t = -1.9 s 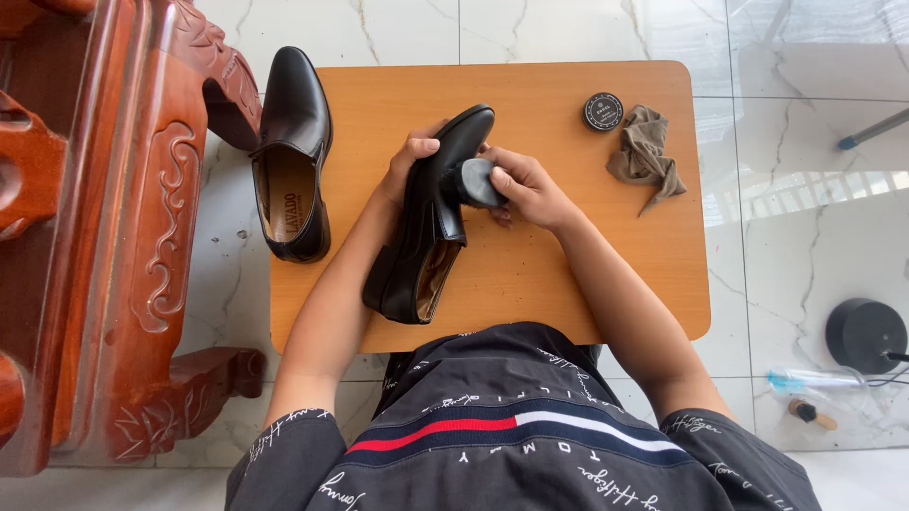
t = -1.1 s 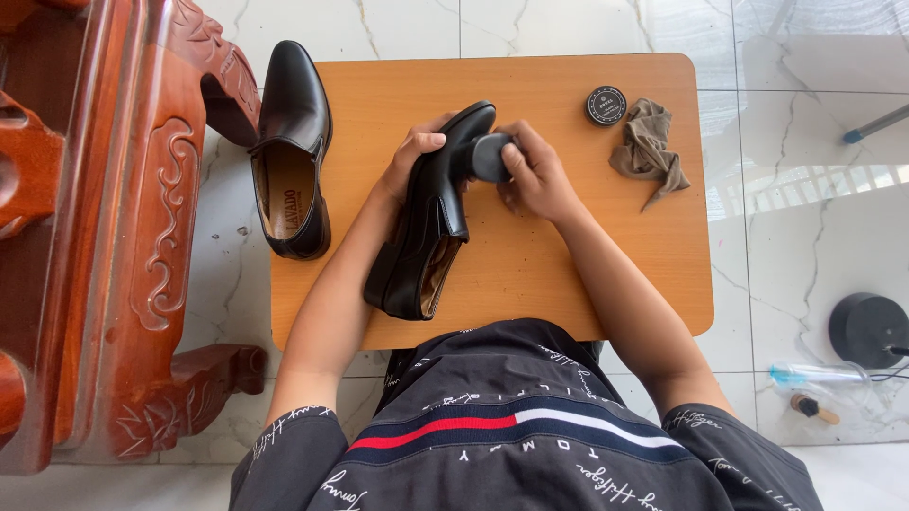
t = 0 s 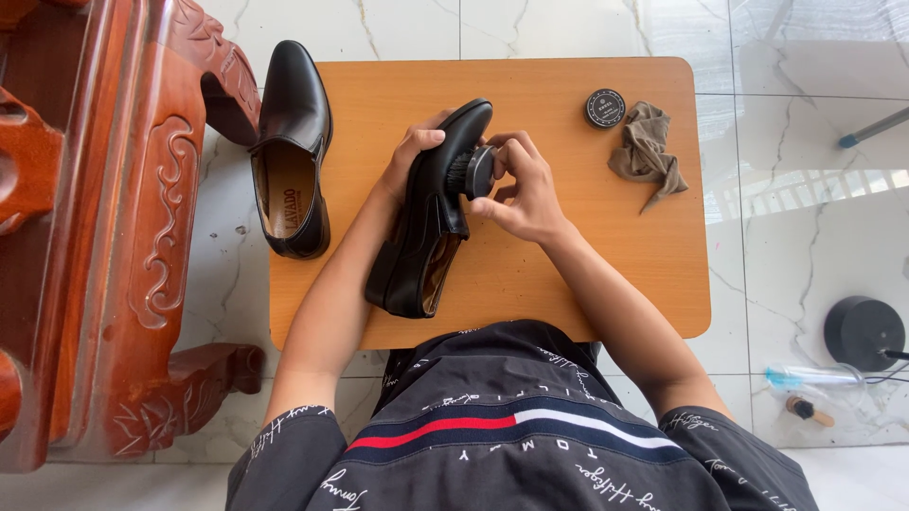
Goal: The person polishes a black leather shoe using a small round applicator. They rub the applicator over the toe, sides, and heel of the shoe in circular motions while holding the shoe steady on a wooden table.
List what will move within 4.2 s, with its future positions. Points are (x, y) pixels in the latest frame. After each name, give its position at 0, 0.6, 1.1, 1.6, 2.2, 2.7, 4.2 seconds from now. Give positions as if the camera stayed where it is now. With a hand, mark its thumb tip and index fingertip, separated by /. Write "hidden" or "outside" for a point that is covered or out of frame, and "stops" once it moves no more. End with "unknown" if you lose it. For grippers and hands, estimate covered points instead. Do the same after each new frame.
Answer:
black oval polishing brush: (476, 172) (480, 168) (480, 164) (476, 170) (489, 150) (482, 157) (478, 165)
right hand: (465, 205)/(488, 162) (463, 196)/(499, 169) (465, 202)/(497, 152) (466, 205)/(484, 135) (471, 180)/(494, 119) (467, 194)/(485, 124) (470, 197)/(485, 134)

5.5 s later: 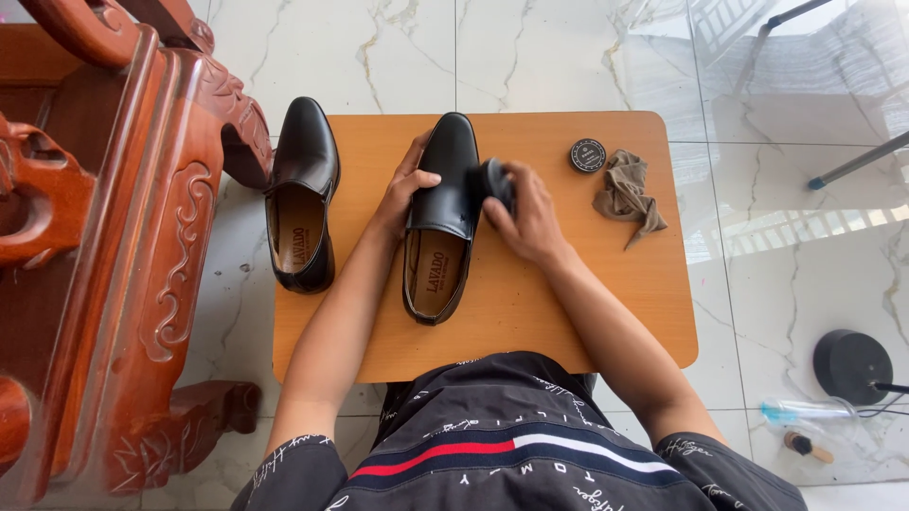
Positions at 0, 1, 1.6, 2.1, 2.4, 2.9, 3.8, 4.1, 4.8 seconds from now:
black leather loafer: (443, 217) (452, 237) (453, 245) (450, 257) (448, 258) (450, 260) (449, 259) (447, 263) (452, 266)
black oval polishing brush: (493, 187) (506, 180) (505, 178) (500, 190) (505, 182) (502, 180) (500, 192) (502, 193) (510, 201)
left hand: (433, 182)/(441, 129) (451, 196)/(464, 152) (461, 199)/(469, 167) (467, 193)/(469, 179) (466, 191)/(470, 179) (471, 192)/(471, 184) (469, 185)/(480, 174) (470, 187)/(483, 176) (475, 194)/(489, 181)
right hand: (487, 200)/(508, 166) (505, 185)/(522, 158) (499, 190)/(516, 156) (490, 204)/(508, 165) (497, 193)/(515, 158) (495, 192)/(510, 159) (503, 191)/(509, 165) (505, 194)/(511, 169) (510, 201)/(522, 175)

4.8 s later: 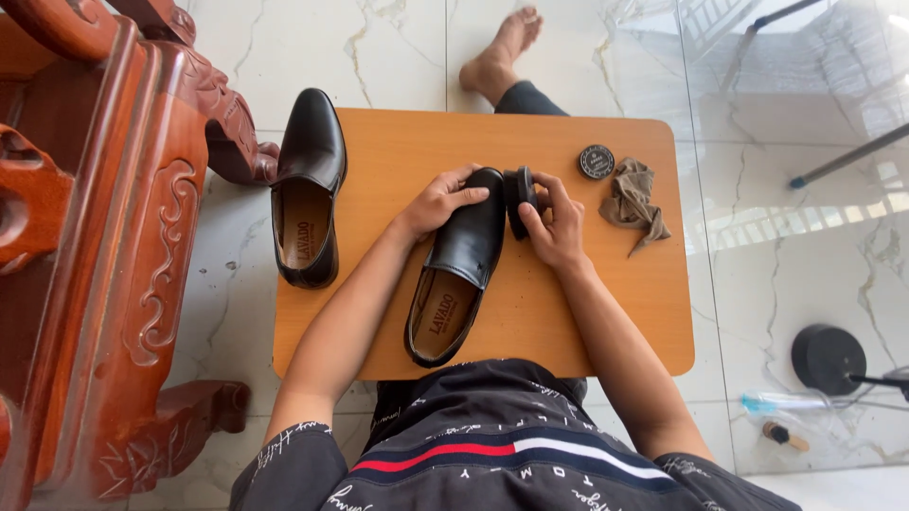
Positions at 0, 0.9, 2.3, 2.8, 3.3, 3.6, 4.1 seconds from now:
black leather loafer: (459, 264) (460, 238) (477, 238) stops
black oval polishing brush: (520, 200) (506, 202) (505, 211) (497, 202) (501, 203) (517, 200) (509, 200)
left hand: (485, 193)/(497, 180) (447, 156)/(460, 151) unknown
right hand: (520, 201)/(532, 174) (507, 205)/(519, 177) (509, 212)/(514, 185) (502, 211)/(506, 185) (501, 210)/(505, 183) (514, 206)/(520, 178) (505, 206)/(512, 179)

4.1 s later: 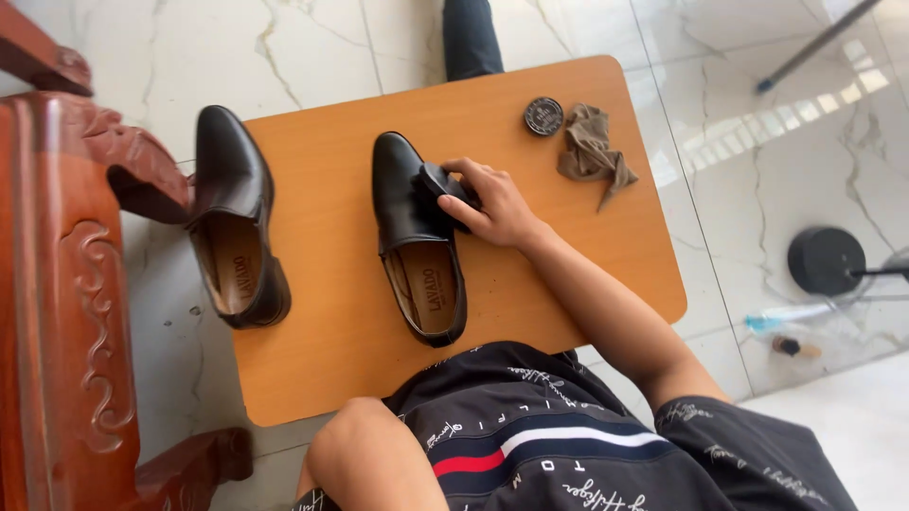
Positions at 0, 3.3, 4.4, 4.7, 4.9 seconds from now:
black leather loafer: (416, 237) (416, 237) (455, 273) (449, 272) (442, 266)
black oval polishing brush: (443, 190) (510, 239) (486, 297) (491, 283) (478, 282)
right hand: (440, 199)/(442, 166) (515, 237)/(516, 213) (482, 304)/(494, 254) (479, 308)/(488, 249) (474, 322)/(470, 260)

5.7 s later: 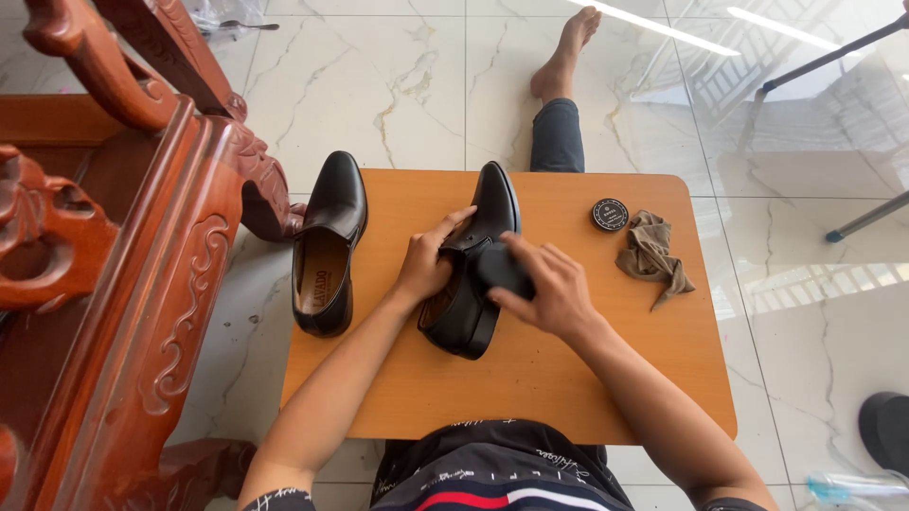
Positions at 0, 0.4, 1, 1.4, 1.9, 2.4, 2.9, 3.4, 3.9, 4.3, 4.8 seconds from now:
black oval polishing brush: (501, 273) (511, 262) (475, 326) (483, 310) (503, 273) (488, 291) (473, 330) (498, 282) (502, 278) (497, 287) (481, 324)
right hand: (485, 311)/(495, 251) (494, 295)/(512, 246) (479, 343)/(487, 288) (484, 330)/(491, 272) (490, 313)/(500, 258) (483, 316)/(496, 259) (483, 349)/(474, 290) (487, 324)/(493, 266) (491, 307)/(505, 251) (486, 316)/(500, 256) (484, 342)/(488, 282)

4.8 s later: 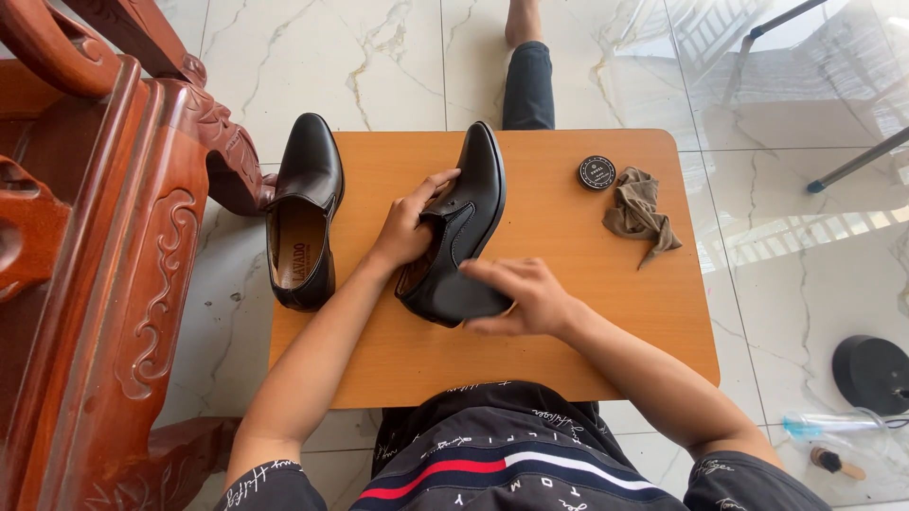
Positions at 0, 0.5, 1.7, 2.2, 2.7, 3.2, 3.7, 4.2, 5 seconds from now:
black oval polishing brush: (470, 295) (468, 300) (485, 268) (481, 279) (493, 258) (475, 293) (484, 276) (501, 242) (490, 246)
right hand: (473, 314)/(475, 251) (476, 322)/(465, 261) (478, 294)/(486, 233) (478, 303)/(480, 240) (485, 285)/(495, 224) (478, 315)/(476, 252) (481, 311)/(478, 250) (486, 279)/(497, 221) (485, 277)/(500, 215)

